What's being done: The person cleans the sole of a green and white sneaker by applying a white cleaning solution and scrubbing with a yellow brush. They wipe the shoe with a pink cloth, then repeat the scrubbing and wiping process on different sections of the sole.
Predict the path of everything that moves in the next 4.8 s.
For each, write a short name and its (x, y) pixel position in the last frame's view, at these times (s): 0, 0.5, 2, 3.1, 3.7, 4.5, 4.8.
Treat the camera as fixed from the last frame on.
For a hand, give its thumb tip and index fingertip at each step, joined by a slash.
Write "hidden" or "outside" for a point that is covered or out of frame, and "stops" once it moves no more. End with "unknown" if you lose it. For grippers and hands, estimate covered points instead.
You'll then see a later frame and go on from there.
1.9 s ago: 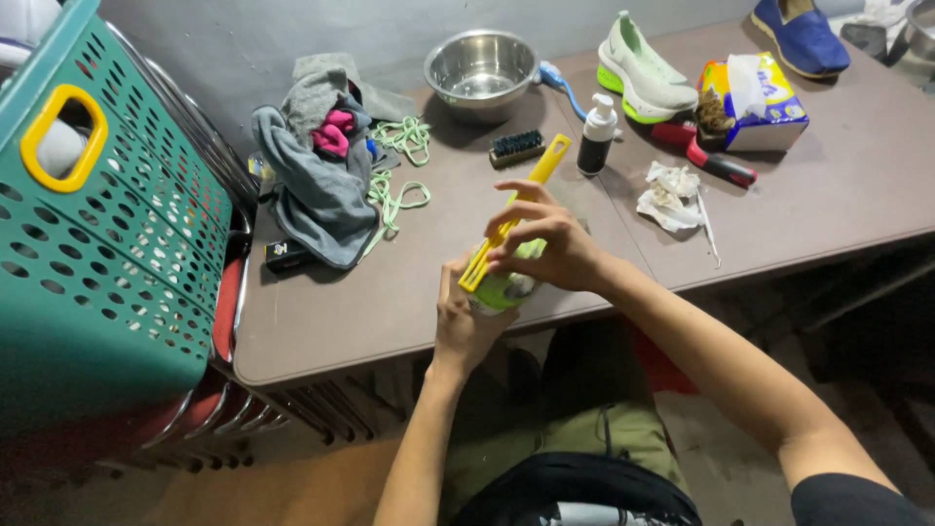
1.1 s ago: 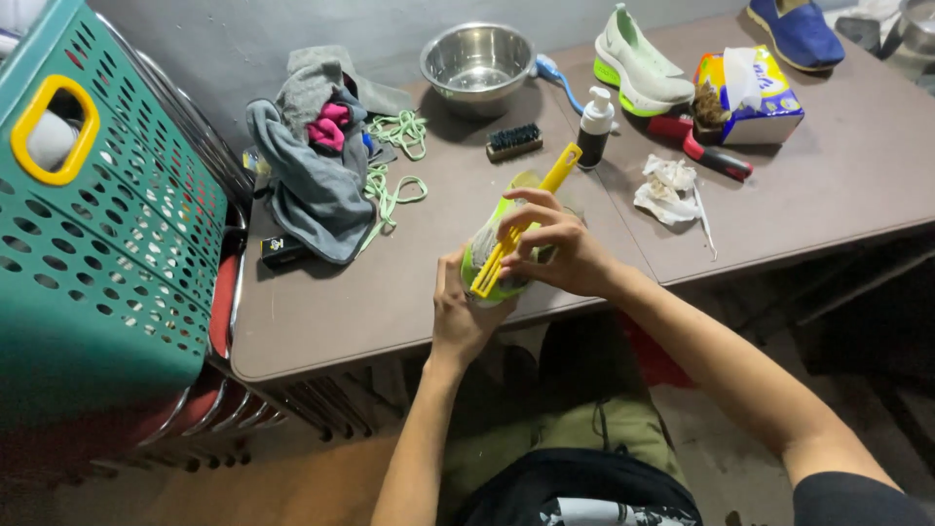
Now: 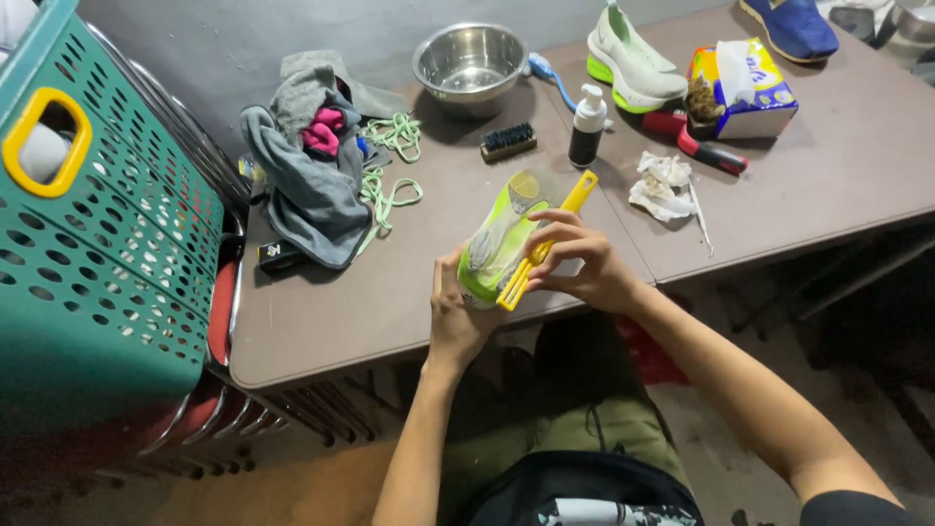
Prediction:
green and white sneaker: (503, 244) (505, 243) (481, 250) (476, 226) (491, 235) (527, 204) (533, 194)
yellow long-handled brush: (546, 241) (573, 211) (629, 193) stops
pink and grey cloth: (323, 130) (323, 130) (314, 120) outside (589, 173) (496, 287) (498, 273)
left hand: (516, 302)/(468, 247) (518, 299)/(470, 245) (500, 289)/(455, 235) (489, 275)/(436, 237) (511, 289)/(453, 241) (503, 310)/(479, 274) (501, 314)/(489, 285)
right hand: (523, 287)/(534, 279) (544, 238)/(552, 238) (343, 150)/(333, 144) outside (618, 194)/(682, 122) (449, 229)/(471, 239) (458, 194)/(473, 212)

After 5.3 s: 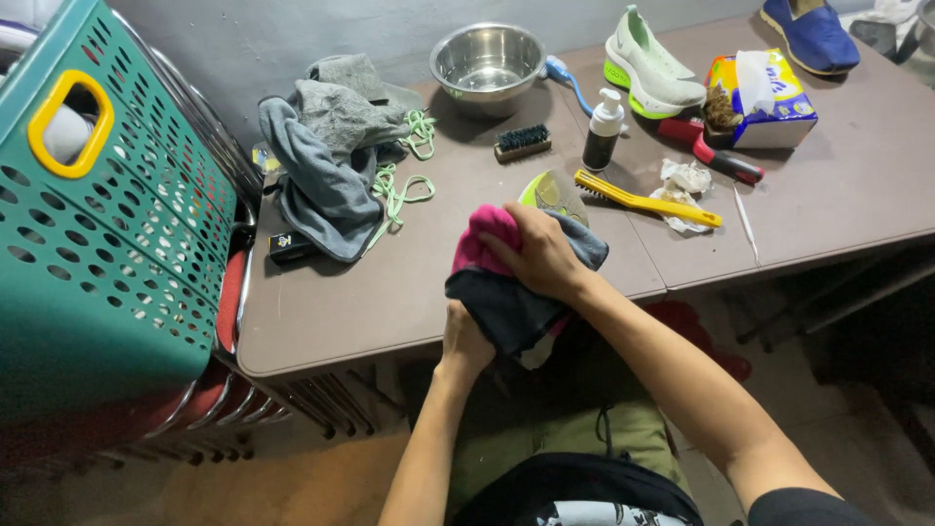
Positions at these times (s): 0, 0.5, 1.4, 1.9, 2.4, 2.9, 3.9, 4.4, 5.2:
green and white sneaker: (546, 199) (541, 198) (526, 209) (506, 247) (513, 237) (520, 235) stops
pink and grey cloth: (514, 275) (507, 270) (529, 271) (560, 271) (555, 275) (557, 289) (575, 263) (566, 278) (619, 240)
left hand: (498, 321)/(501, 303) (509, 292)/(492, 256) (509, 298)/(457, 237) (517, 300)/(456, 234) (514, 302)/(455, 233) (513, 302)/(461, 234) (523, 303)/(464, 232) (525, 294)/(460, 237) (527, 296)/(462, 230)
right hand: (483, 238)/(504, 228) (487, 261)/(481, 253) (529, 254)/(526, 241) (547, 248)/(547, 233) (538, 273)/(534, 261) (547, 295)/(532, 281) (570, 234)/(562, 224) (560, 266)/(538, 256) (642, 214)/(629, 205)

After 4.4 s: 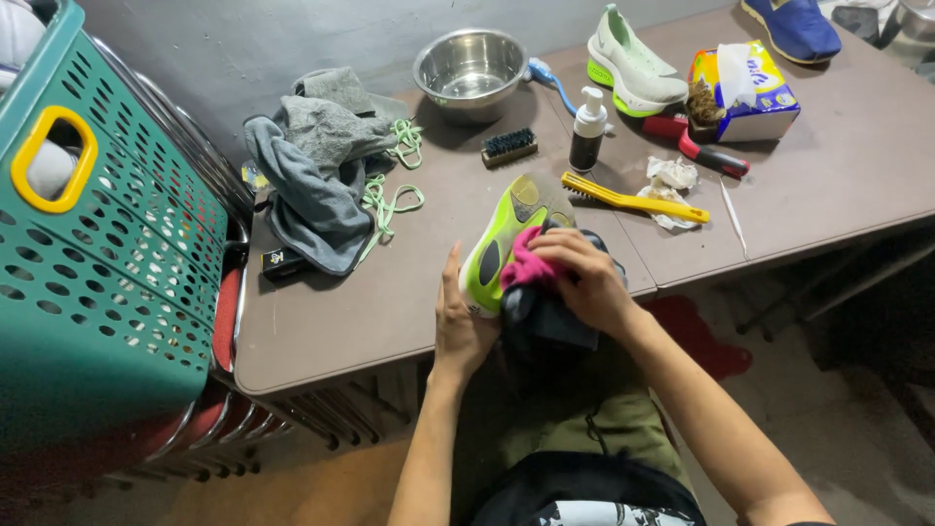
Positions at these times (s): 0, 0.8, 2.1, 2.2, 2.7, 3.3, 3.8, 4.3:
pink and grey cloth: (548, 285) (601, 243) (608, 211) (608, 211) (608, 211) (608, 211) (615, 236) (607, 242)
dark bottle with white pump: (587, 130) (587, 130) (552, 243) (541, 256) (556, 187) (580, 138) stops
right hand: (548, 269)/(526, 261) (628, 213)/(614, 204) (531, 272)/(512, 203) (527, 280)/(498, 217) (540, 208)/(543, 149) (558, 143)/(585, 96) (627, 186)/(625, 183) (656, 184)/(652, 167)

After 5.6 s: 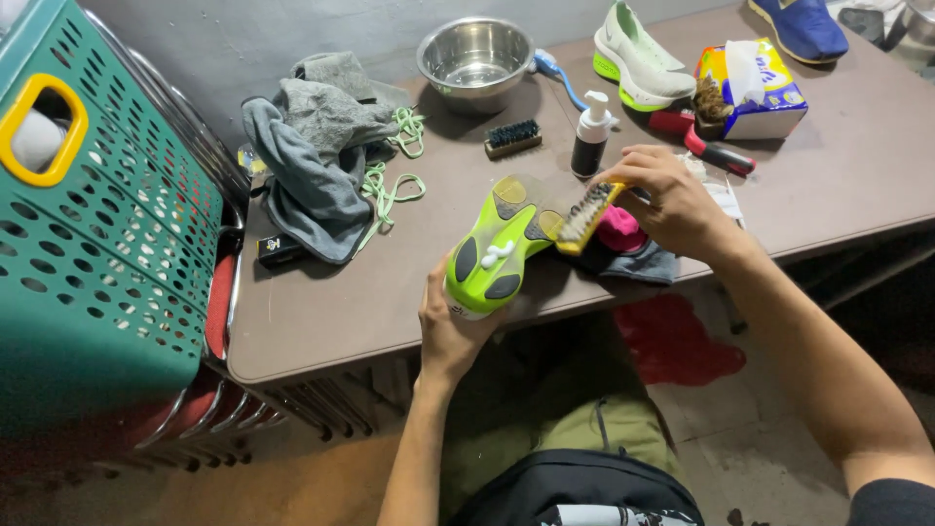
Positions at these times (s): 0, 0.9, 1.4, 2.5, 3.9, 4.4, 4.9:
yellow long-handled brush: (599, 205) (556, 224) (539, 225) (549, 200) (556, 221) (566, 235) (559, 238)
right hand: (609, 198)/(594, 181) (540, 262)/(531, 211) (511, 254)/(528, 231) (514, 226)/(544, 208) (520, 254)/(556, 223) (535, 257)/(561, 235) (525, 261)/(554, 240)

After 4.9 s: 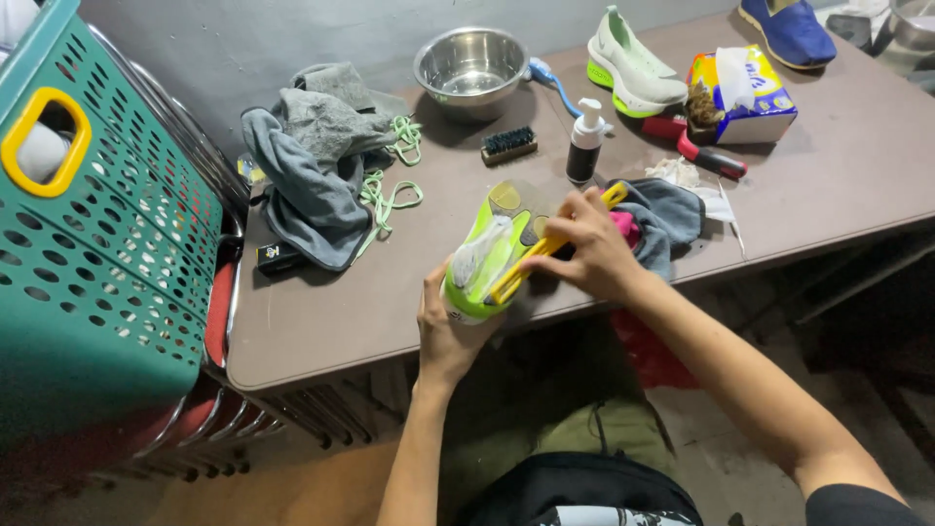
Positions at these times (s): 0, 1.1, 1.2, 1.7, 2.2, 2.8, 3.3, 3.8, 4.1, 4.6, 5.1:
yellow long-handled brush: (555, 243) (554, 205) (564, 197) (528, 215) (517, 240) (547, 251) (583, 218) (549, 239) (546, 236) (570, 203) (555, 220)
right hand: (522, 266)/(550, 244) (516, 221)/(554, 212) (521, 212)/(559, 207) (491, 242)/(525, 221) (478, 284)/(514, 245) (512, 281)/(543, 253) (550, 231)/(578, 221) (515, 264)/(542, 243) (513, 265)/(540, 242) (537, 216)/(565, 209) (519, 240)/(549, 228)

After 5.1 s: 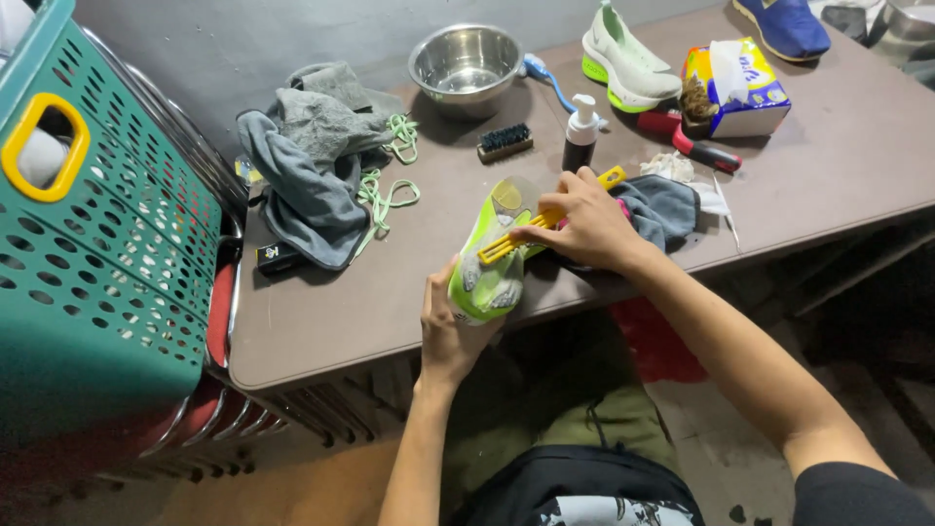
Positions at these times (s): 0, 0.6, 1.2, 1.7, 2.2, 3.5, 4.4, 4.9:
yellow long-handled brush: (551, 216) (565, 205) (560, 200) (593, 182) (608, 185) (616, 189) stops
pink and grey cloth: (647, 215) (647, 215) (647, 215) (647, 215) (647, 215) (519, 214) (532, 249) (501, 254)
right hand: (515, 236)/(545, 224) (528, 215)/(558, 212) (521, 214)/(553, 210) (552, 192)/(582, 192) (606, 182)/(624, 172) (513, 238)/(497, 222) (535, 268)/(521, 245) (452, 301)/(450, 278)

